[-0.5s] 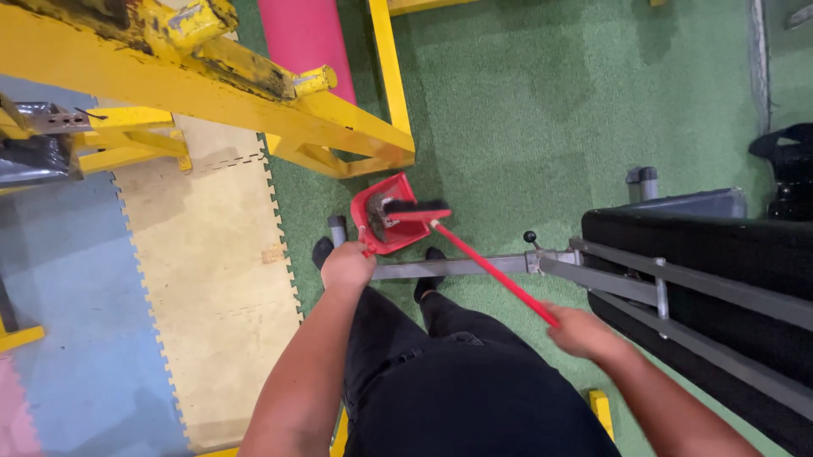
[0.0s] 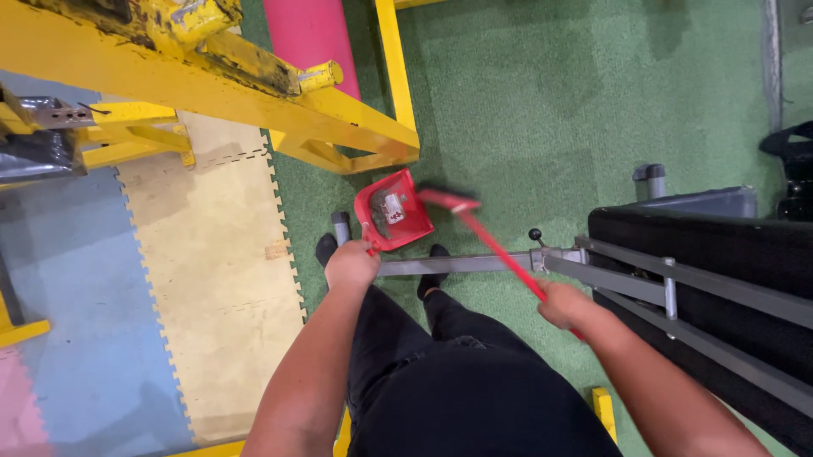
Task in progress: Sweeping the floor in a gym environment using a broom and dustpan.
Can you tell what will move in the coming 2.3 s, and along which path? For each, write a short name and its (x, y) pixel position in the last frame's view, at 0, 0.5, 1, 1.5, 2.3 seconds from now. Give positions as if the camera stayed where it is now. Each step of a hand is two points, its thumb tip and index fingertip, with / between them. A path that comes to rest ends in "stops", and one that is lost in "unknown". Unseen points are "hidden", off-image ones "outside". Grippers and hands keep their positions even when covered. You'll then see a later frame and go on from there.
red broom with black bristles: (497, 250) (556, 228) (494, 243) (479, 254) (461, 258)
red dustpan: (393, 213) (390, 212) (387, 212) (378, 212) (373, 215)
left hand: (376, 253)/(371, 252) (375, 249)/(372, 250) (359, 255)/(356, 246) stops
right hand: (548, 303)/(544, 278) (590, 292)/(587, 271) (562, 314)/(560, 287) (522, 310)/(517, 288) (518, 319)/(514, 291)

